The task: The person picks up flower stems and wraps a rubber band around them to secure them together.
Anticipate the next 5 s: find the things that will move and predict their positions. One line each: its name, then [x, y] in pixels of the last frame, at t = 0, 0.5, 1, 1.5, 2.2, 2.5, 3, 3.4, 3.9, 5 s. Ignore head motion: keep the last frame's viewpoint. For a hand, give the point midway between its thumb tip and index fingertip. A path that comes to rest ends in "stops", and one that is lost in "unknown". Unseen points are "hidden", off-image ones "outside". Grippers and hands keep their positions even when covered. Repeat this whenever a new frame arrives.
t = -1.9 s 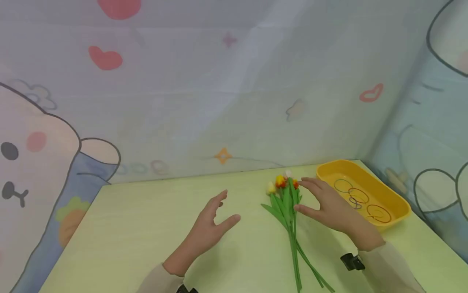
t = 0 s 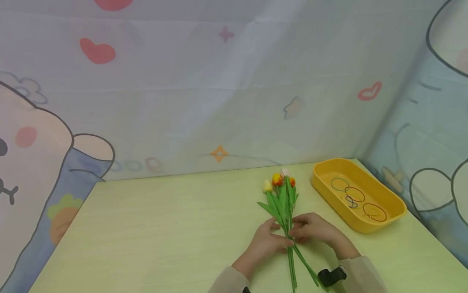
bunch of artificial tulips: [286, 221] [285, 220] [286, 220] [285, 221] [281, 212] [279, 207] [265, 202] [259, 200] [247, 201] [240, 203]
left hand: [281, 223] [284, 226] [283, 227] [285, 228] [278, 219] [275, 215] [263, 213] [254, 207] [250, 210] [247, 214]
right hand: [286, 222] [284, 224] [285, 223] [281, 225] [277, 221] [274, 218] [258, 217] [252, 212] [242, 217] [241, 228]

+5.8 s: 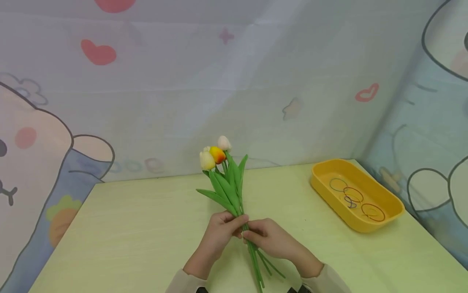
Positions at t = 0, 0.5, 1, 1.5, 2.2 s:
right hand: [239, 231] [241, 222] [250, 226] [299, 186] unknown

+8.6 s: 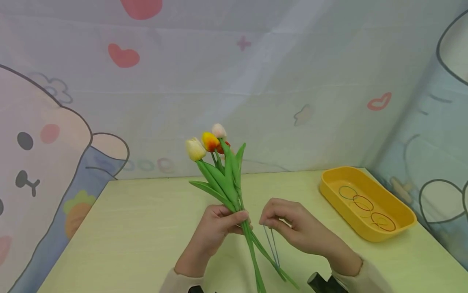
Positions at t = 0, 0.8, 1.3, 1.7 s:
bunch of artificial tulips: [235, 201] [245, 209] [255, 216] [252, 217]
blue rubber band: [272, 245] [263, 233] [269, 229] [268, 225]
left hand: [247, 211] [257, 218] [261, 227] [256, 227]
right hand: [260, 221] [251, 203] [260, 188] [263, 186]

